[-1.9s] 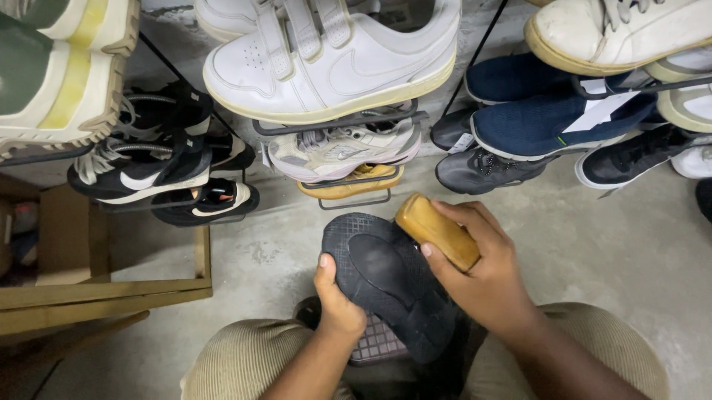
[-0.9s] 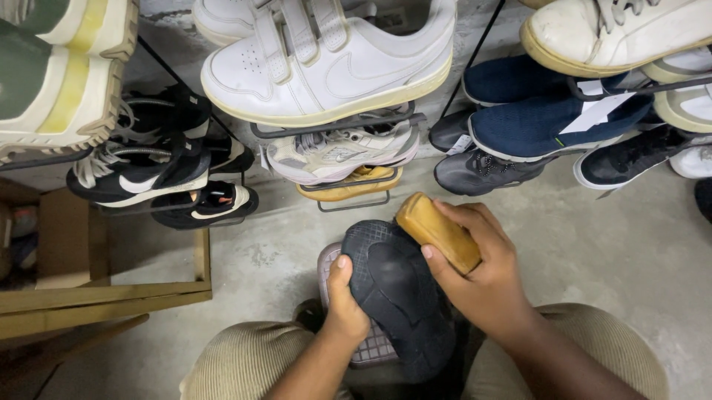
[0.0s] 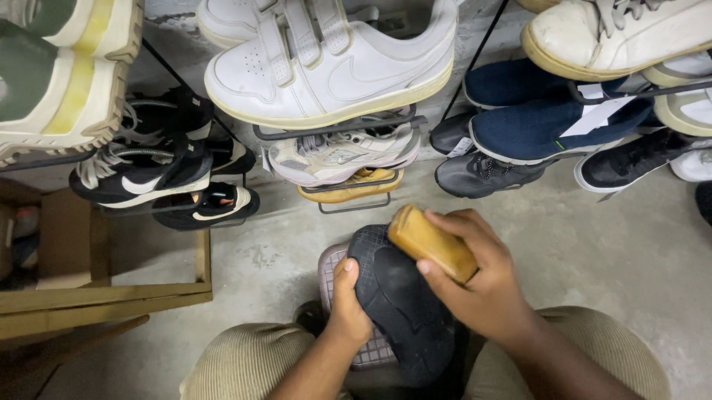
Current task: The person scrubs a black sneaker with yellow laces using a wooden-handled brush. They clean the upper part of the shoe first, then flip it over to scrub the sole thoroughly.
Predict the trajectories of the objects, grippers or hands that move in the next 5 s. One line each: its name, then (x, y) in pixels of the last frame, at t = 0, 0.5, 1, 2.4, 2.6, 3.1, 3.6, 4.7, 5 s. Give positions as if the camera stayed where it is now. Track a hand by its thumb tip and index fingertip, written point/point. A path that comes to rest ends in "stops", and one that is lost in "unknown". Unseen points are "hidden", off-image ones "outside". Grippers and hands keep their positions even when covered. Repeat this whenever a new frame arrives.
black sneaker: (403, 302) (406, 304) (399, 298) (396, 298) (398, 298) (399, 300) (396, 297) (391, 294) (391, 293)
wooden-handled brush: (432, 243) (438, 236) (436, 236) (417, 254) (418, 252) (417, 254) (419, 249) (412, 253) (416, 249)
left hand: (351, 261)/(380, 264) (358, 258)/(386, 265) (338, 256)/(378, 244) (345, 248)/(378, 247) (349, 246)/(383, 238) (351, 246)/(384, 243) (344, 244)/(387, 234) (334, 243)/(364, 238) (331, 244)/(362, 238)
right hand: (421, 261)/(428, 215) (428, 251)/(438, 209) (427, 248)/(435, 208) (408, 272)/(409, 228) (409, 268)/(410, 225) (408, 271)/(411, 226) (409, 265)/(413, 223) (403, 269)/(406, 226) (408, 266)/(410, 224)

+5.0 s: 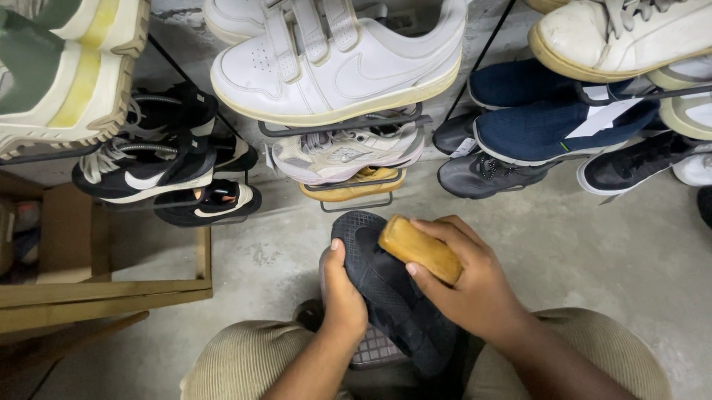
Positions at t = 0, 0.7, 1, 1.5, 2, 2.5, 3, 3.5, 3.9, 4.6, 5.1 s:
black sneaker: (394, 292) (392, 291) (393, 291) (393, 291) (396, 293) (399, 297) (398, 299) (405, 304) (407, 318) (401, 318) (399, 302)
wooden-handled brush: (421, 249) (414, 258) (417, 254) (425, 244) (423, 244) (423, 245) (414, 257) (422, 251) (397, 288) (406, 277) (421, 221)
left hand: (335, 243)/(365, 237) (330, 242)/(368, 231) (332, 243)/(365, 233) (330, 243)/(373, 233) (337, 242)/(366, 240) (346, 241)/(388, 231) (347, 241)/(388, 228) (357, 242)/(394, 231) (356, 242)/(415, 261) (381, 278)/(363, 245) (365, 246)/(384, 275)
right hand: (412, 266)/(414, 224) (404, 275)/(402, 232) (408, 270)/(407, 230) (418, 257)/(421, 219) (415, 258)/(420, 220) (414, 262)/(419, 218) (406, 275)/(400, 233) (414, 269)/(412, 226) (401, 300)/(387, 291) (421, 292)/(403, 271) (443, 237)/(429, 201)

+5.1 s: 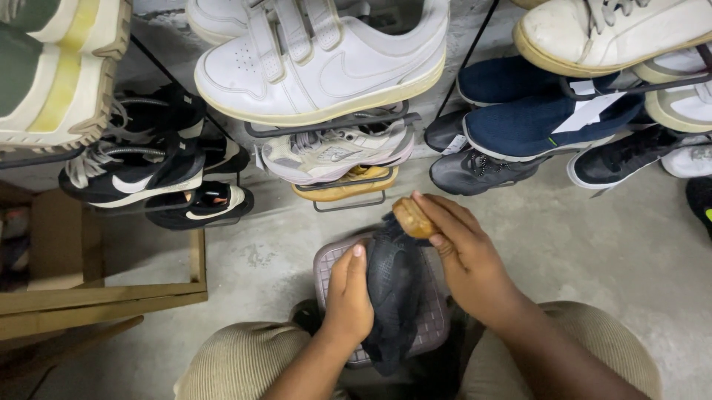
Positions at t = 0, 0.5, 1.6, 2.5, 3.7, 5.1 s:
wooden-handled brush: (413, 219) (403, 249) (419, 218) (400, 253) (400, 236) (383, 261)
left hand: (357, 245)/(377, 274) (354, 247)/(388, 258) (339, 244)/(373, 254) (341, 236)/(383, 243) (334, 235)/(350, 262) (326, 237)/(357, 243)
right hand: (434, 234)/(420, 198) (424, 252)/(395, 247) (433, 235)/(427, 202) (419, 253)/(395, 257) (417, 247)/(398, 223) (400, 270)/(369, 269)

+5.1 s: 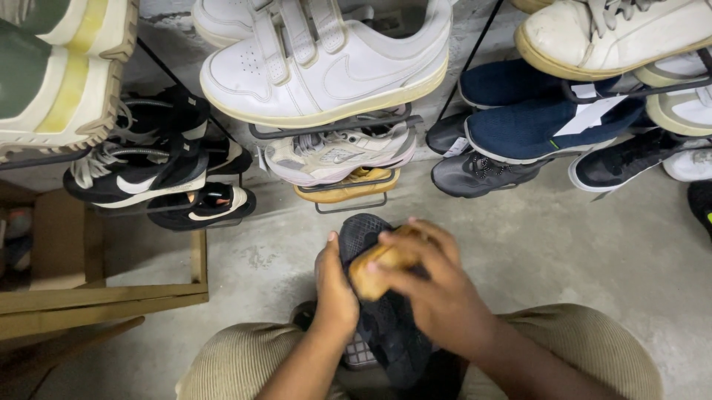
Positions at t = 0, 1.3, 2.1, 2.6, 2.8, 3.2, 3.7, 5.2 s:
wooden-handled brush: (386, 262) (394, 262) (385, 279) (415, 224) (401, 248) (399, 242) (386, 271) (398, 253)
left hand: (329, 238)/(359, 244) (333, 234)/(364, 246) (344, 234)/(373, 258) (335, 236)/(359, 252) (340, 234)/(372, 242) (340, 234)/(364, 249) (353, 246)/(363, 238) (350, 231)/(382, 246)
right hand: (402, 271)/(372, 270) (418, 267)/(389, 267) (382, 298)/(384, 259) (433, 244)/(416, 206) (418, 255)/(397, 245) (417, 247)/(394, 232) (400, 279)/(377, 278) (398, 264)/(391, 249)

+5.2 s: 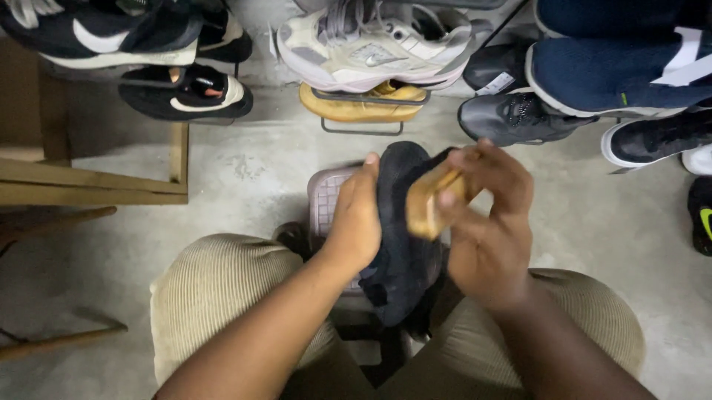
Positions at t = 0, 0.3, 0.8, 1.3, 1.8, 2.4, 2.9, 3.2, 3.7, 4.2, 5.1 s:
wooden-handled brush: (441, 193) (423, 193) (454, 187) (453, 156) (439, 184) (438, 193) (482, 144) (436, 181) (472, 155) (458, 155) (448, 163)
left hand: (373, 157)/(402, 182) (365, 157)/(401, 174) (368, 159)/(407, 187) (374, 179)/(384, 159) (380, 165)/(395, 192) (390, 175)/(402, 197) (371, 157)/(396, 193) (369, 159)/(387, 196) (392, 170)/(377, 206) (379, 165)/(372, 202) (361, 149)/(397, 180)
right hand: (436, 205)/(434, 187) (439, 193)/(415, 189) (475, 196)/(459, 183) (469, 176)/(470, 129) (457, 193)/(444, 170) (461, 196)/(431, 188) (489, 168)/(513, 124) (453, 190)/(438, 170) (484, 173)/(503, 134) (478, 168)/(475, 129) (463, 176)/(458, 146)

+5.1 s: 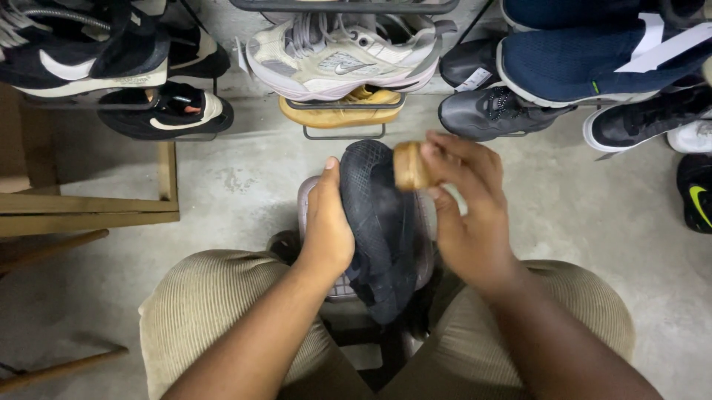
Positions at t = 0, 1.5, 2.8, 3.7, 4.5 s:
black sneaker: (379, 230) (583, 384) outside (391, 261) (369, 262)
wooden-handled brush: (418, 167) outside outside (403, 207) (419, 184)
left hand: (336, 157)/(375, 186) (613, 252)/(631, 245) outside (361, 151)/(404, 148) (323, 169)/(363, 187)
right hand: (435, 178)/(426, 149) outside outside (453, 220)/(386, 200) (447, 207)/(422, 174)

